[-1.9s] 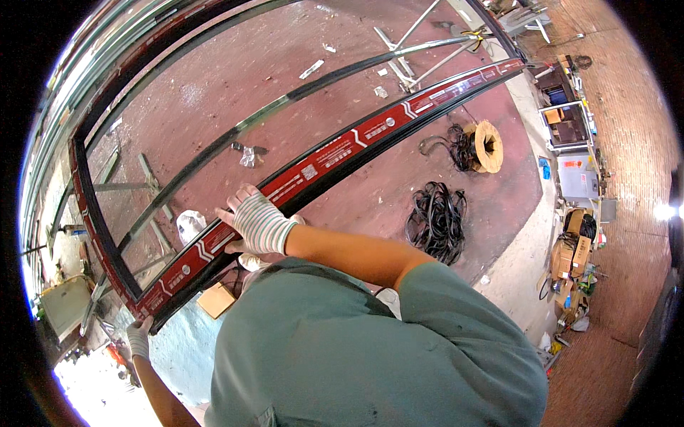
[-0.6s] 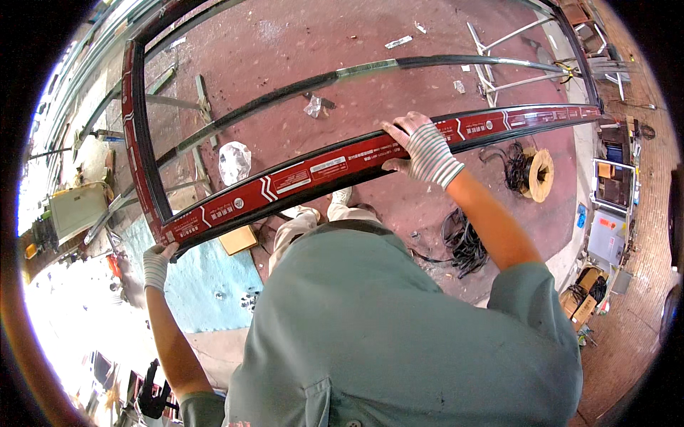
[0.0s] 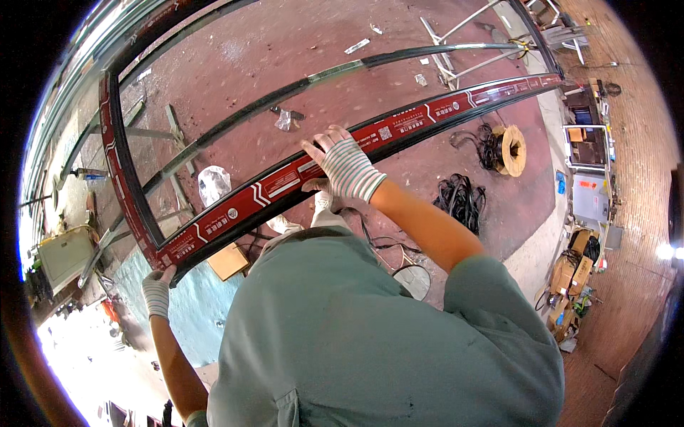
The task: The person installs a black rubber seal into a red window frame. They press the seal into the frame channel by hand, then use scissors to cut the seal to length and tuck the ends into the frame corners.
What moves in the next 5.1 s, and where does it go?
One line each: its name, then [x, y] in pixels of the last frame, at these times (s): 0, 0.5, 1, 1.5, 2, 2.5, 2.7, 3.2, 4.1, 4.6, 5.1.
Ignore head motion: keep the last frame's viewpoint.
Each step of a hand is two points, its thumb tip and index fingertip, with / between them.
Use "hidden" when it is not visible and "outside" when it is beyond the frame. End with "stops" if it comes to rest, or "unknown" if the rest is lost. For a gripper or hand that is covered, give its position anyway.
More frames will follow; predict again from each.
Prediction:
black rubber seal strip: [251, 224] [241, 232] [232, 238] [223, 242] [213, 249] [208, 251] [207, 252] [199, 256] [183, 274] [178, 273] [185, 267]
left hand: [172, 267]/[170, 276] [174, 264]/[172, 272] [178, 263]/[176, 270] [181, 263]/[178, 272] [181, 262]/[178, 271] [181, 263]/[177, 271] [182, 262]/[177, 270] [183, 261]/[177, 268] [175, 298]/[175, 299] [169, 285]/[167, 284] [171, 272]/[171, 274]
right hand: [306, 188]/[306, 140] [298, 192]/[295, 145] [290, 199]/[284, 152] [270, 213]/[262, 165] [252, 222]/[242, 177] [236, 230]/[224, 186] [231, 232]/[217, 190] [213, 244]/[201, 203] [200, 251]/[188, 213] [187, 261]/[176, 225] [193, 256]/[184, 218]

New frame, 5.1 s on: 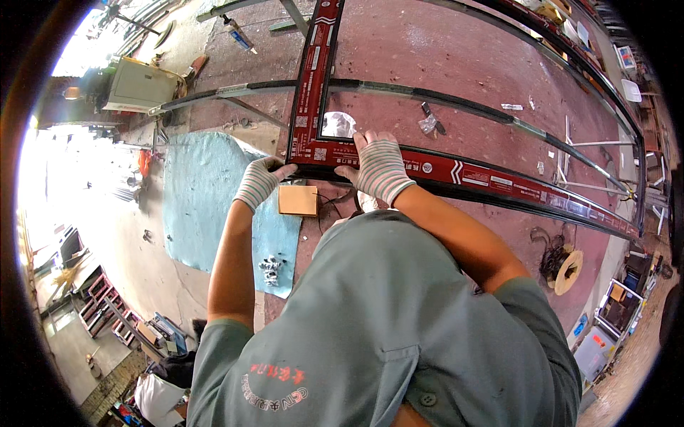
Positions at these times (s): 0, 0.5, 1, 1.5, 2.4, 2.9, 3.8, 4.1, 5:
black rubber seal strip: [317, 174] [326, 175] [345, 178] [338, 178] [348, 178] [356, 178] [366, 180] [381, 182] [407, 185]
left hand: [293, 167]/[287, 169] [290, 165]/[283, 169] [290, 166]/[283, 171] [290, 166]/[281, 173] [289, 164]/[281, 171] [289, 163]/[281, 171] [286, 163]/[278, 171] [285, 163]/[277, 172] [280, 162]/[273, 171]
right hand: [342, 172]/[359, 134] [365, 175]/[386, 136] [404, 178]/[427, 142] [392, 177]/[418, 140] [407, 180]/[431, 143] [427, 184]/[452, 147] [446, 186]/[468, 151] [474, 191]/[498, 158] [523, 202]/[545, 178]

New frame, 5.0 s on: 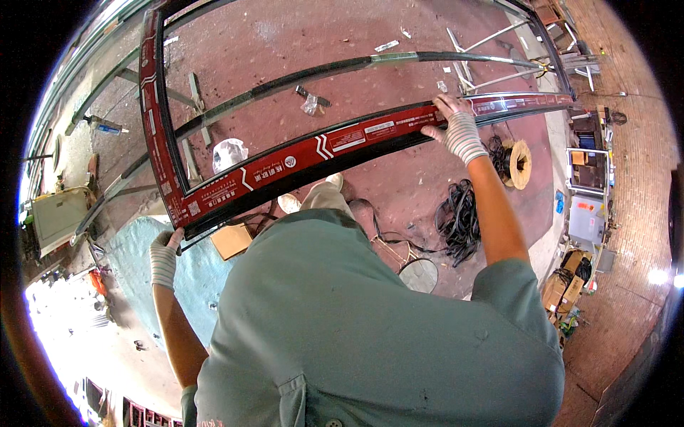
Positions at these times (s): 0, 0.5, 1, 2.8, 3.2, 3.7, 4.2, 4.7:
black rubber seal strip: [299, 180] [294, 182] [295, 183] [281, 215] stops
left hand: [179, 229]/[179, 239] [179, 229]/[180, 240] [180, 229]/[179, 241] [292, 207]/[274, 196] [423, 126]/[423, 88] [511, 108]/[509, 86] [541, 106]/[538, 88] [547, 103]/[545, 86]
right hand: [422, 132]/[434, 97] [392, 143]/[397, 104] [406, 137]/[412, 98] [448, 220]/[447, 220] [490, 219]/[489, 218] [496, 210]/[494, 209] [547, 173]/[546, 172] [572, 116]/[572, 115]

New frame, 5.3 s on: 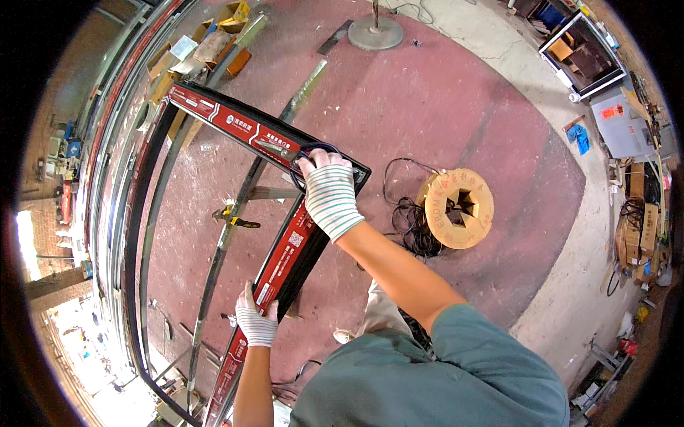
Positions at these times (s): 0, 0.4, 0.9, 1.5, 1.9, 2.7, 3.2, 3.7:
black-handled scissors: [302, 160] [278, 194] [309, 339] [282, 361] [242, 415] outside outside outside
left hand: [274, 303]/[245, 281] [273, 307]/[246, 283] [277, 303]/[248, 281] [282, 375]/[261, 370] outside/[314, 426] outside outside outside
right hand: [306, 177]/[304, 161] [291, 211]/[294, 193] [323, 344]/[324, 335] [287, 376]/[293, 372] [248, 423]/[255, 418] outside outside outside

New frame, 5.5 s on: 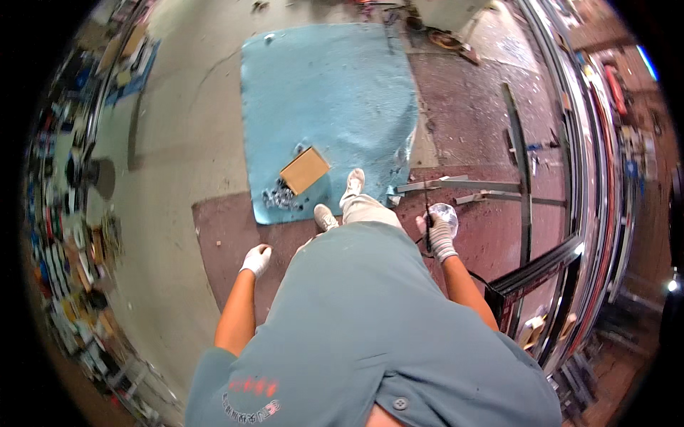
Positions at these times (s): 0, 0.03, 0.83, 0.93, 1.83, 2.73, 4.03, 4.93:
black rubber seal strip: [477, 278] [477, 278] [477, 278] [477, 278] [490, 298] [495, 298] [491, 294] [536, 270]
black-handled scissors: [429, 219] [430, 224] [416, 291] [413, 297] [435, 303] [434, 294] [443, 301] [487, 285]
left hand: [269, 249]/[270, 249] [269, 245]/[269, 245] [384, 144]/[380, 142] [421, 161]/[417, 160] [488, 284]/[482, 280] [491, 287]/[485, 283] [488, 282]/[481, 278] [555, 263]/[540, 272]
right hand: [417, 219]/[426, 221] [417, 219]/[425, 220] [422, 277]/[422, 281] [418, 284]/[419, 286] [441, 298]/[435, 293] [436, 289]/[431, 288] [448, 290]/[439, 295] [494, 261]/[489, 267]

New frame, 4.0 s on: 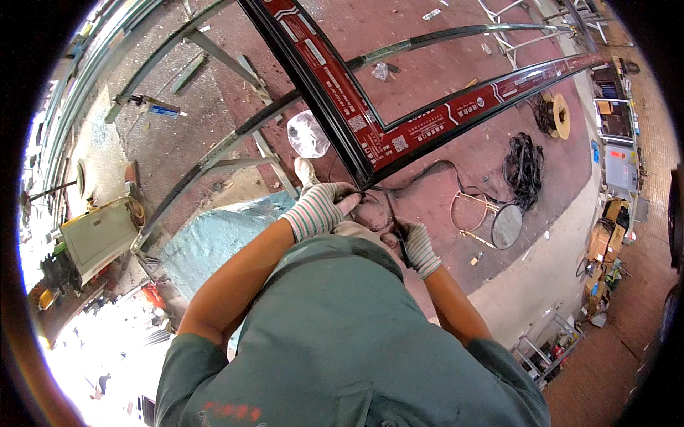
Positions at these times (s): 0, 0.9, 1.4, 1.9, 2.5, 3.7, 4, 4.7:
black rubber seal strip: [372, 191] [294, 264] [299, 349] [265, 375] outside [208, 412] [230, 392] [239, 403]
black-handled scissors: [398, 228] [354, 264] [374, 409] [615, 375] hidden [264, 344] [313, 349] outside
left hand: [355, 197]/[353, 193] [253, 224]/[294, 208] [317, 291]/[314, 277] [148, 255]/[147, 244] [99, 286]/[101, 279] [240, 368]/[263, 359] [268, 357]/[285, 343] [274, 276]/[275, 271]
right hand: [381, 232]/[391, 231] [317, 286]/[328, 276] [346, 390]/[348, 378] [633, 365]/[632, 357] unknown

